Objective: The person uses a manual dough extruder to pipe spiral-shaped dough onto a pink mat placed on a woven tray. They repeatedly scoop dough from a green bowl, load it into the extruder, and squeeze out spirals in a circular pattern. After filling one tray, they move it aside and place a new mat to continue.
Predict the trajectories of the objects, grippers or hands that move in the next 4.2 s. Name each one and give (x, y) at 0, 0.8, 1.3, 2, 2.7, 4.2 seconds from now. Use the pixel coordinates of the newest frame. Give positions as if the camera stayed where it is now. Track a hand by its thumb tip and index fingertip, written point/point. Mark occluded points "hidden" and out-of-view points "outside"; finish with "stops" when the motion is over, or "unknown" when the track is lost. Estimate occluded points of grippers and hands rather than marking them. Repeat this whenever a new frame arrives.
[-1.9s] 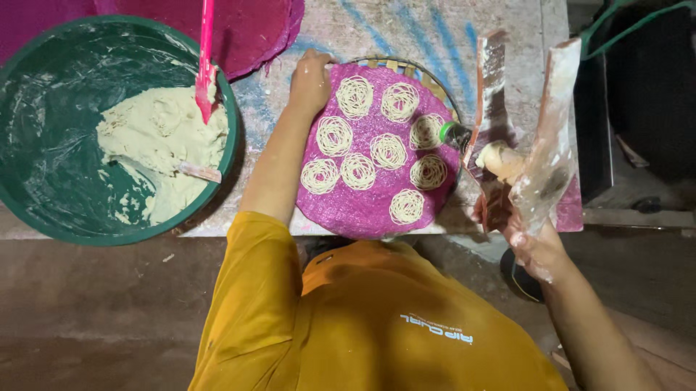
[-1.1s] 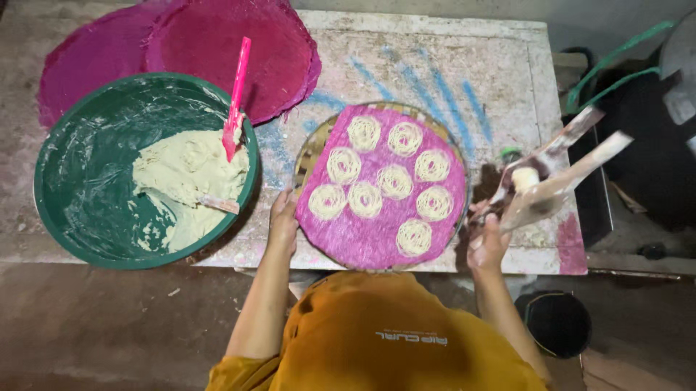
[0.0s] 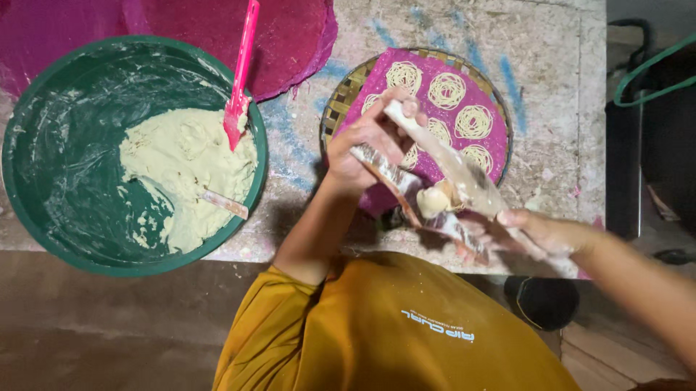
wooden dough extruder: (448, 195) (418, 158) (425, 152) (472, 163) (473, 199) (551, 170)
round woven tray: (415, 133) (415, 133) (415, 133) (415, 133) (415, 133) (429, 139)
pink mesh mat with a straight edge: (422, 133) (422, 133) (422, 133) (422, 133) (422, 133) (434, 142)
left hand: (360, 134)/(397, 93) (328, 98)/(342, 92) (330, 86)/(353, 85) (367, 198)/(374, 163) (379, 134)/(396, 137) (353, 124)/(351, 102)
right hand: (500, 215)/(459, 224) (462, 178)/(452, 212) (465, 172)/(457, 197) (519, 195)/(484, 217) (517, 208)/(510, 246) (593, 218)/(530, 191)

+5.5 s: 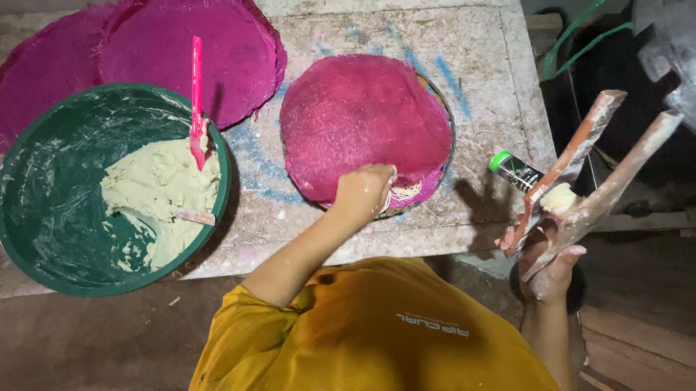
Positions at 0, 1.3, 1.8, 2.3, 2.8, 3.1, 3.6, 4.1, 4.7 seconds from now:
wooden dough extruder: (563, 202) (359, 150) (365, 144) (376, 124) (338, 134) (327, 132) (335, 124) (336, 100) (370, 84)
left hand: (393, 178)/(390, 175) (249, 104)/(276, 117) (254, 98)/(281, 105) (333, 176)/(322, 142) (232, 93)/(257, 103) (242, 94)/(256, 109) (252, 91)/(262, 105) (282, 94)/(321, 115) (312, 153)/(317, 126)
right hand: (592, 254)/(535, 206) (390, 158)/(403, 177) (394, 152)/(400, 165) (402, 142)/(405, 157) (375, 132)/(383, 158) (356, 132)/(374, 154) (364, 121)/(381, 143) (363, 108)/(370, 124) (398, 103)/(396, 126)

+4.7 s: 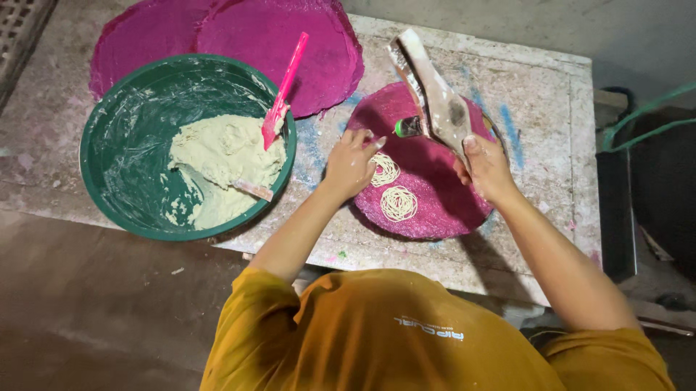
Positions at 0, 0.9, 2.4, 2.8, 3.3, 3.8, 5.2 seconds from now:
wooden dough extruder: (446, 115) (327, 213) (112, 170) (110, 172) (178, 174) (186, 171) (120, 141)
flat wooden dough scraper: (251, 189) hidden (243, 157) (239, 195) (250, 147) (229, 172) (249, 180)
left hand: (371, 164)/(383, 141) (364, 237)/(381, 218) (134, 172)/(111, 164) (133, 171)/(110, 163) (209, 182)/(186, 158) (212, 187)/(192, 155) (161, 154)/(116, 123)
right hand: (469, 138)/(457, 159) (394, 251)/(412, 195) (257, 151)/(254, 151) (246, 198)/(229, 195) (250, 149)/(249, 138) (269, 172)/(248, 166) (253, 188)/(238, 169)

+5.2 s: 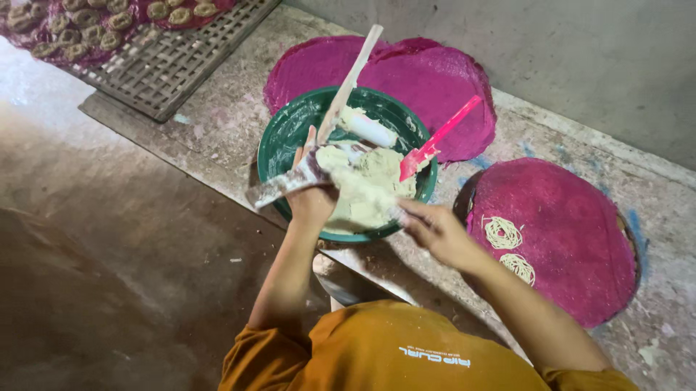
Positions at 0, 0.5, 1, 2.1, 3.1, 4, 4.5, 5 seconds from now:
wooden dough extruder: (324, 147) (300, 121) (523, 233) outside outside outside outside outside
round woven tray: (551, 241) (551, 241) (551, 241) (533, 240) (565, 249) stops
round reddish-pink mesh mat: (551, 241) (551, 241) (551, 241) (523, 238) (557, 251) stops
flat wooden dough scraper: (389, 209) (392, 188) hidden (374, 191) stops
left hand: (347, 166)/(330, 132) (318, 149)/(317, 130) (477, 261)/(488, 236) (477, 190)/(479, 185) (522, 297)/(516, 292) (525, 281)/(526, 280) (531, 290)/(527, 283) (374, 188)/(374, 190)
right hand: (404, 218)/(393, 197) (407, 201)/(395, 186) (613, 219)/(645, 158) outside/(658, 323) outside/(661, 309) outside outside/(689, 327) outside/(676, 307)

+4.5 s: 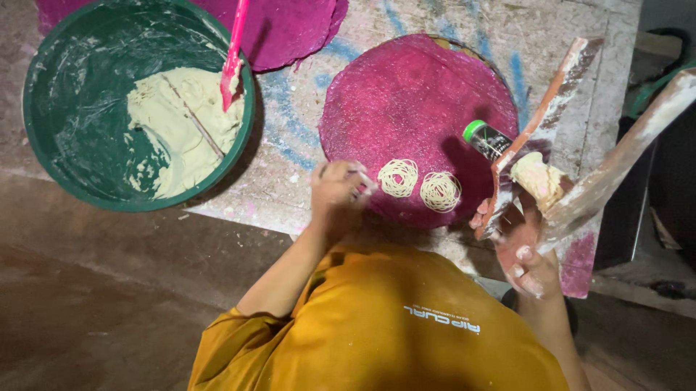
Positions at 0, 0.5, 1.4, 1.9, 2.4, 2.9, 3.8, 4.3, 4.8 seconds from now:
wooden dough extruder: (539, 182) (532, 157) (402, 113) (393, 105) (400, 96) (416, 90) (379, 73) (383, 65) (397, 44)
left hand: (372, 190)/(367, 184) (188, 124)/(191, 126) (304, 56)/(312, 37) (299, 42)/(310, 37) (309, 29)/(327, 24) (348, 138)/(349, 107) (280, 10)/(302, 19) (287, 3)/(305, 10) (331, 26)/(363, 50)
right hand: (525, 255)/(516, 185) (519, 233)/(509, 167) (458, 135)/(445, 165) (436, 129)/(433, 164) (438, 117)/(433, 143) (446, 115)/(435, 131) (416, 81)/(418, 121) (418, 70)/(431, 114) (427, 54)/(429, 89)

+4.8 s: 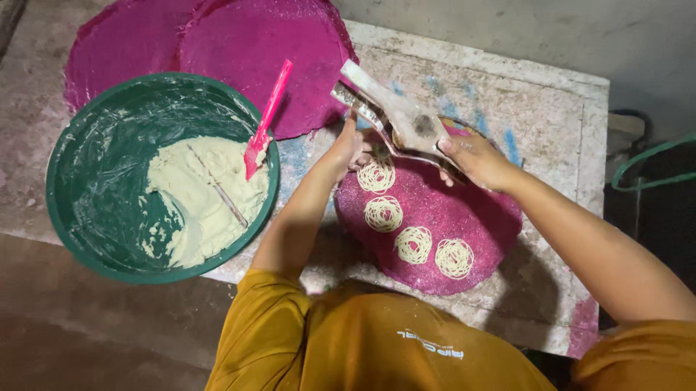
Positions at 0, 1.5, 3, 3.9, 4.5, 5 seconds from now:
wooden dough extruder: (413, 130) (453, 190) (513, 219) (526, 213) (544, 206) (500, 256)
left hand: (349, 108)/(375, 126) (379, 120)/(397, 129) (448, 133)/(467, 153) (465, 133)/(483, 149) (485, 194)/(483, 186) (524, 295)/(532, 288)
right hand: (443, 142)/(441, 168) (486, 203)/(487, 234) (545, 238)/(536, 259) (556, 237)/(554, 251) (565, 237)/(557, 257) (546, 311)/(568, 268)

